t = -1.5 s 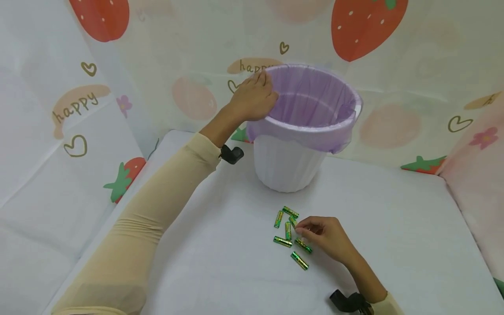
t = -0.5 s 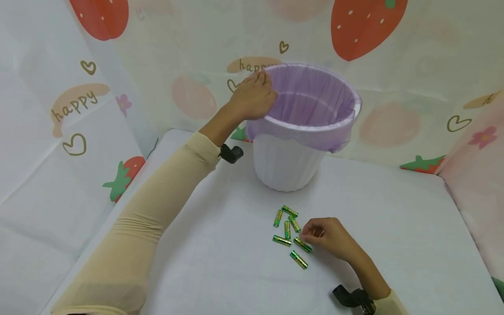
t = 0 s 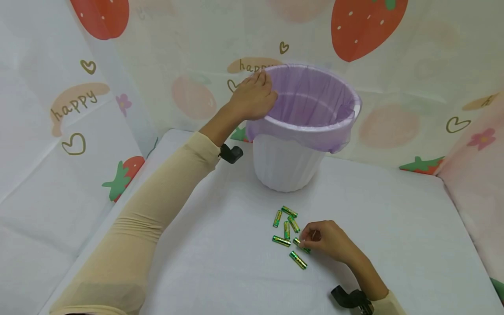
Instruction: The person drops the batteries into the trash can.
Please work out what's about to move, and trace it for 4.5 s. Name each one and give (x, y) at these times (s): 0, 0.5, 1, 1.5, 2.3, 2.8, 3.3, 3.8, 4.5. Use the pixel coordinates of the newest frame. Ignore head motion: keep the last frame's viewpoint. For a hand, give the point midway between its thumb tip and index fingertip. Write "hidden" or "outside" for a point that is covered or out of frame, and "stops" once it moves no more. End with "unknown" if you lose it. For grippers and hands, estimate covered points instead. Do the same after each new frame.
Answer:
green and gold battery: (302, 245) (301, 245) (300, 245) (302, 246) (302, 241) (300, 240) (299, 238) (299, 237) (312, 211)
right hand: (295, 238) (293, 240) (294, 241) (296, 240) (296, 237) (293, 237) (292, 236) (291, 234) (303, 214)

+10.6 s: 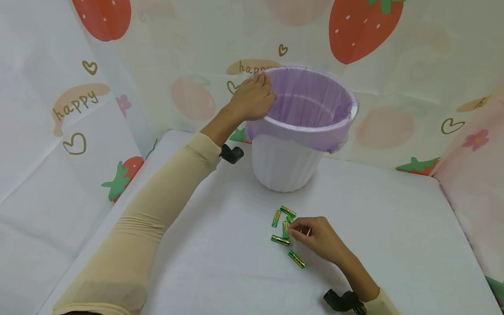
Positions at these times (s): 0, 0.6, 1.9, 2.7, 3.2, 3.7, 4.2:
green and gold battery: (297, 259) (297, 259) (297, 259) (297, 259) (297, 260) (298, 257) (306, 235)
right hand: (283, 228) (282, 232) (289, 241) (288, 249) (288, 253) (292, 251) (296, 235)

